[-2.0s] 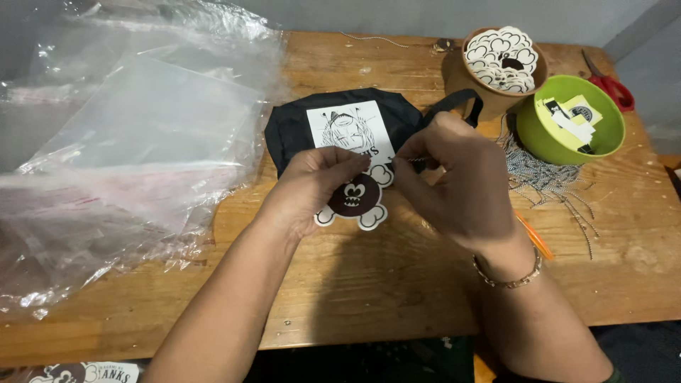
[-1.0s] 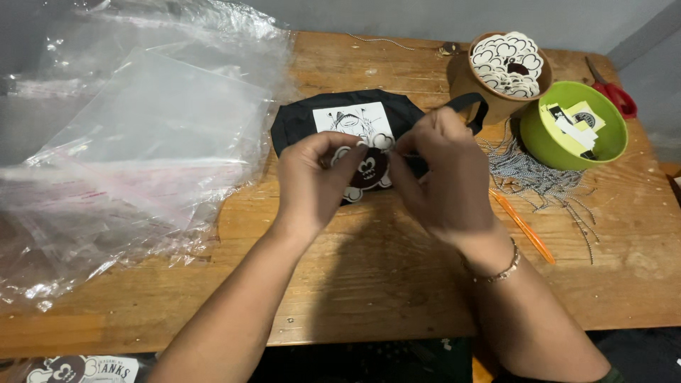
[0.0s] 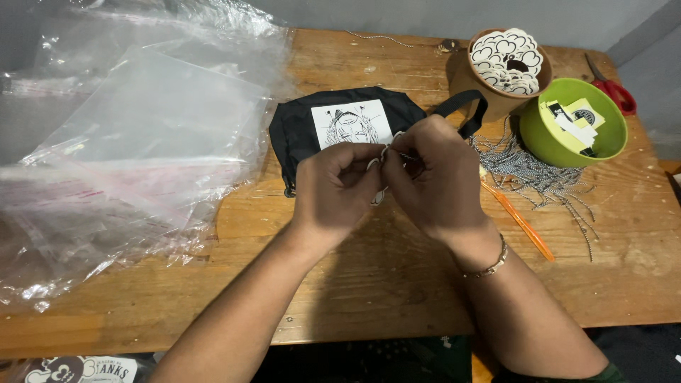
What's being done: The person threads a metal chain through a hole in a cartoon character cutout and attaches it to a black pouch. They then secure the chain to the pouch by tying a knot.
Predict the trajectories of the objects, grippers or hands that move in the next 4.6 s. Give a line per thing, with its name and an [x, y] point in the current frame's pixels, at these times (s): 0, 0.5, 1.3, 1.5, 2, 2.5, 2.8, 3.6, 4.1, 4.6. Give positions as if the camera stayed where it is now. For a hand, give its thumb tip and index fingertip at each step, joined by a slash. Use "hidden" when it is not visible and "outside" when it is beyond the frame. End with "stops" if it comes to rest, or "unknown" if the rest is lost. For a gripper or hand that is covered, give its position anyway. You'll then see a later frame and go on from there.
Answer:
left hand: [375, 162]/[386, 148] [376, 164]/[386, 148] [383, 163]/[388, 148] [384, 161]/[391, 146] [369, 151]/[379, 142] [362, 145]/[364, 135] [371, 154]/[370, 143] [377, 160]/[381, 148] [376, 154]/[380, 141] [380, 161]/[382, 148]
right hand: [398, 148]/[396, 154] [395, 152]/[396, 155] [396, 150]/[397, 150] [397, 149]/[396, 147] [398, 148]/[394, 144] [396, 154]/[398, 155] [386, 156]/[390, 154] [385, 151]/[389, 158] [390, 151]/[388, 149] [392, 146]/[389, 147]

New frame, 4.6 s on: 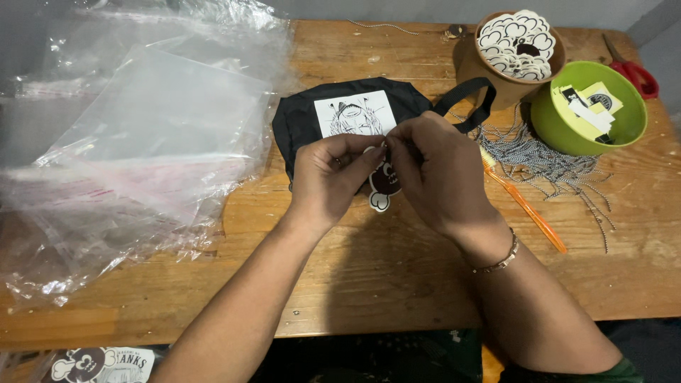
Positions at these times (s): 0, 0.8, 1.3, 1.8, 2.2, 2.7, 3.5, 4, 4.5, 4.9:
left hand: [383, 154]/[384, 140] [375, 151]/[376, 136] [377, 150]/[378, 137] [376, 151]/[378, 137] [373, 150]/[377, 135] [373, 155]/[381, 139] [376, 159]/[384, 144] [374, 151]/[378, 138] [362, 149]/[366, 124] [374, 160]/[386, 152]
right hand: [394, 138]/[391, 139] [397, 141]/[399, 151] [385, 147]/[385, 146] [386, 143]/[387, 139] [383, 149]/[385, 146] [385, 146]/[384, 143] [387, 147]/[386, 140] [383, 144]/[376, 138] [381, 141]/[376, 134] [386, 140]/[375, 139]

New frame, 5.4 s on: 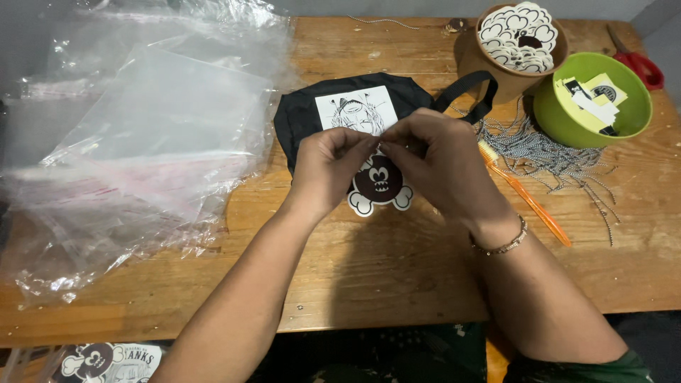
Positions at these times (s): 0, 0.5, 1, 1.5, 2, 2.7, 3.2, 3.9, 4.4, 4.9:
skull and crossbones cartoon cutout: [379, 179] [381, 184] [377, 184] [379, 169] [376, 164] [377, 163] [380, 163] stops
left hand: [373, 144]/[378, 141] [373, 156]/[378, 150] [377, 158]/[379, 150] [372, 152]/[371, 128] [371, 144]/[377, 128] [372, 138]/[375, 127] [378, 144]/[379, 129] [378, 143]/[378, 128] [375, 146]/[377, 132] [369, 135]/[376, 126]
right hand: [391, 145]/[382, 137] [391, 145]/[391, 152] [388, 158]/[391, 157] [390, 146]/[396, 146] [381, 146]/[388, 148] [381, 143]/[382, 141] [384, 139]/[386, 140] [383, 140]/[386, 144] [385, 143]/[385, 144] [388, 137]/[384, 138]

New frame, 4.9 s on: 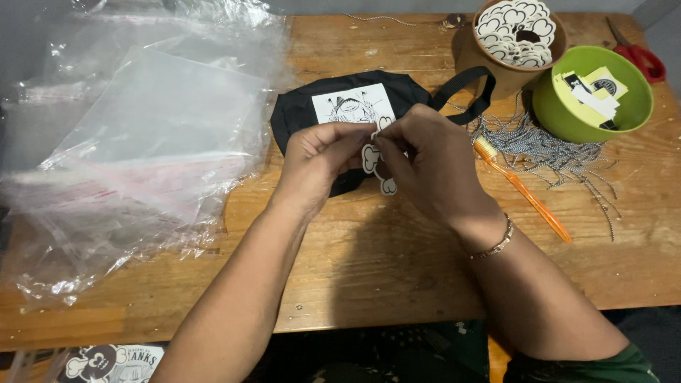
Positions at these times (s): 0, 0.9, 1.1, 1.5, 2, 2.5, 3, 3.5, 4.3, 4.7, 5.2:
skull and crossbones cartoon cutout: [381, 160] [381, 155] [382, 155] [394, 170] [375, 163] [385, 160] [374, 158] [357, 152] [371, 161] [379, 145] [377, 148]
metal ball chain: hidden [373, 132] [373, 133] [377, 137] [370, 127] [374, 127] [366, 125] [367, 128] [369, 134] [379, 120] [379, 120]
left hand: [365, 135]/[372, 125] [368, 137]/[370, 134] [370, 138]/[372, 135] [374, 145]/[376, 144] [369, 131]/[379, 137] [367, 133]/[372, 129] [365, 127]/[371, 130] [339, 128]/[349, 140] [371, 126]/[370, 133] [391, 148]/[380, 117] [369, 132]/[367, 113]
right hand: [384, 136]/[380, 138] [381, 134]/[373, 133] [382, 134]/[378, 135] [386, 145]/[383, 146] [375, 131]/[374, 135] [379, 131]/[377, 135] [378, 136]/[364, 126] [365, 154]/[354, 132] [374, 138]/[368, 130] [384, 133]/[382, 119] [392, 128]/[391, 115]

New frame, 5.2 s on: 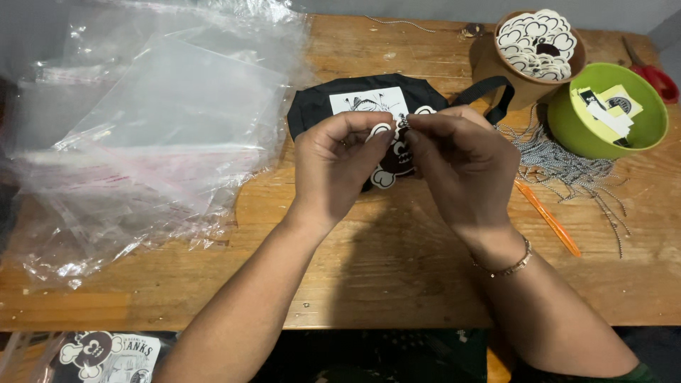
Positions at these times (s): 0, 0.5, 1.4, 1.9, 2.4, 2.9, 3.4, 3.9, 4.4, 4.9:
skull and crossbones cartoon cutout: [397, 149] [396, 148] [399, 152] [397, 151] [396, 151] [403, 151] [406, 150] [403, 157] [407, 166] [406, 171]
metal ball chain: [402, 121] [402, 122] [418, 138] [417, 141] [425, 145] [428, 146] [415, 139] [402, 132] stops
left hand: [390, 133]/[390, 114] [385, 133]/[383, 114] [393, 142]/[391, 139] [389, 140]/[388, 135] [390, 143]/[404, 139] [396, 147]/[404, 135] [396, 146]/[403, 134] [386, 138]/[391, 131] [389, 141]/[395, 132] [394, 135]/[400, 148]
right hand: [414, 130]/[414, 117] [420, 128]/[415, 118] [408, 133]/[415, 137] [407, 136]/[413, 145] [417, 139]/[419, 152] [414, 131]/[420, 145] [410, 133]/[416, 144] [395, 138]/[408, 139] [399, 144]/[410, 140] [404, 139]/[409, 144]

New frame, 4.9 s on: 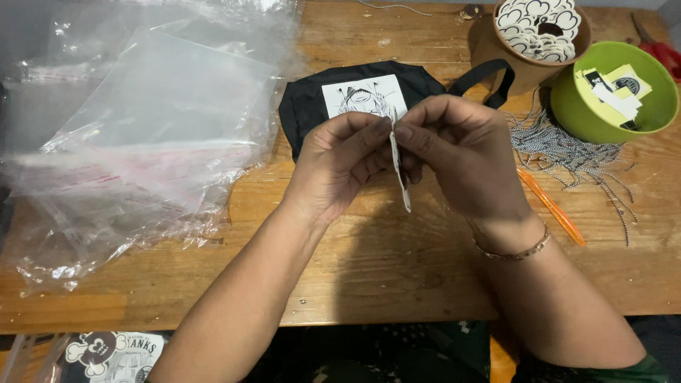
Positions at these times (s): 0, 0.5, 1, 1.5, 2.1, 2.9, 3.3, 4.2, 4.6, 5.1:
skull and crossbones cartoon cutout: [399, 163] [401, 163] [396, 169] [391, 166] [390, 173] [388, 154] [386, 163] [386, 163] [388, 165] [393, 168]
metal ball chain: [394, 126] [392, 188] [383, 194] [386, 192] [382, 199] [401, 120] [398, 133] [416, 128] [417, 129] [404, 129]
left hand: [385, 126]/[391, 139] [384, 122]/[388, 131] [376, 127]/[380, 138] [374, 129]/[377, 134] [374, 123]/[374, 144] [376, 131]/[393, 124] [391, 126]/[391, 147] [391, 131]/[392, 140] [392, 128]/[393, 141] [397, 136]/[399, 144]
right hand: [396, 130]/[401, 135] [405, 127]/[403, 129] [400, 130]/[394, 130] [395, 129]/[395, 133] [396, 135]/[394, 137] [410, 135]/[408, 117] [401, 146]/[401, 134] [402, 130]/[402, 127] [399, 139]/[397, 126] [406, 132]/[405, 132]

